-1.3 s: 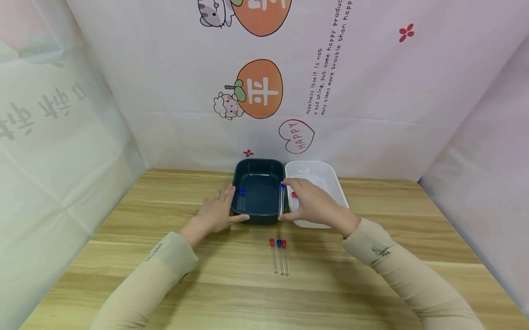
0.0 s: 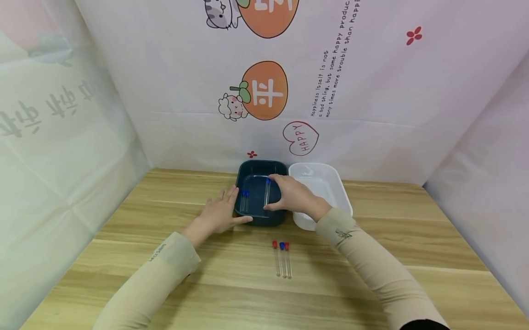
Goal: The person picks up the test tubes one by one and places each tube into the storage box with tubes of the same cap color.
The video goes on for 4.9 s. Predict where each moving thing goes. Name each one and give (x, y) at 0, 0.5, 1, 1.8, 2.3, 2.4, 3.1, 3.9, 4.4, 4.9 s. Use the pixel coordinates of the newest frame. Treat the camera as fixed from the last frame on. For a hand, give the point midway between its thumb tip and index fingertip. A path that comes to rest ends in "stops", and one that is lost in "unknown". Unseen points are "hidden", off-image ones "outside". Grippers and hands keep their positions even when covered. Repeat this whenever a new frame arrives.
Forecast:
blue-capped test tube: (267, 193) (263, 193) (257, 197) (251, 200) stops
right hand: (271, 192) (268, 192) (262, 196) (258, 199) (256, 201) (256, 201) (255, 201) (258, 195) (257, 191) (257, 189)

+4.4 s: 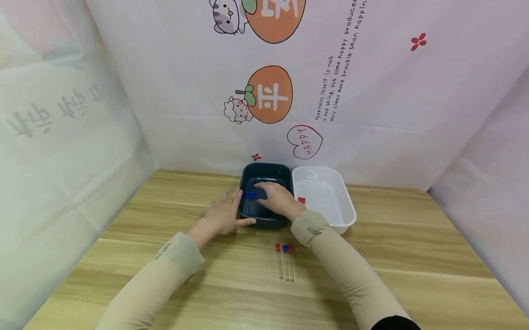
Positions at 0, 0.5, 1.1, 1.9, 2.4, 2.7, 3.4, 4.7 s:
right hand: (260, 194) (261, 191) (270, 194) (286, 223) (296, 251) (298, 258) stops

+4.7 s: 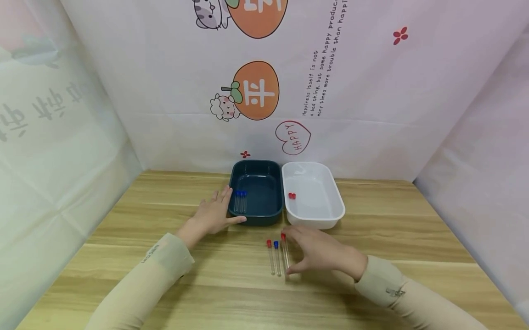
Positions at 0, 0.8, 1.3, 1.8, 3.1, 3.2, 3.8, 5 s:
red-capped test tube: (286, 253) (294, 232) (300, 217) (308, 201) (303, 202) (303, 202) (299, 204) (298, 205)
right hand: (289, 251) (298, 230) (304, 216) (312, 201) (307, 202) stops

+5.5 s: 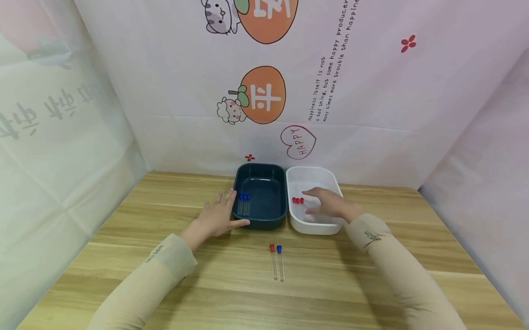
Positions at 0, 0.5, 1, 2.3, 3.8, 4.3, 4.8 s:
right hand: (310, 203) (310, 203) (308, 207) (285, 254) (283, 261) (284, 258) (284, 251)

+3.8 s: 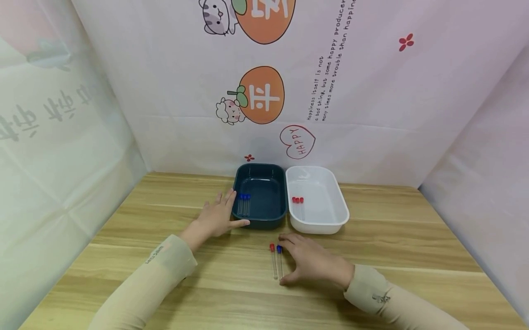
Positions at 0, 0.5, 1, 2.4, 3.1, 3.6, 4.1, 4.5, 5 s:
blue-capped test tube: (281, 263) (281, 260) (280, 253) (274, 215) (270, 199) (262, 198) (262, 198) (257, 201) (255, 203)
right hand: (283, 260) (284, 257) (283, 250) (278, 214) (275, 198) (266, 196) (266, 196) (262, 201) (260, 202)

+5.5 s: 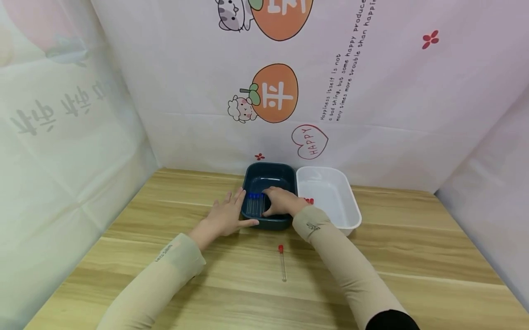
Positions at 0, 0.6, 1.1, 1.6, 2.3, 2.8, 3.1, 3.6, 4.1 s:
right hand: (267, 203) (266, 204) (266, 203) (267, 201) (275, 189) (281, 195) (284, 204) (287, 229) (290, 252)

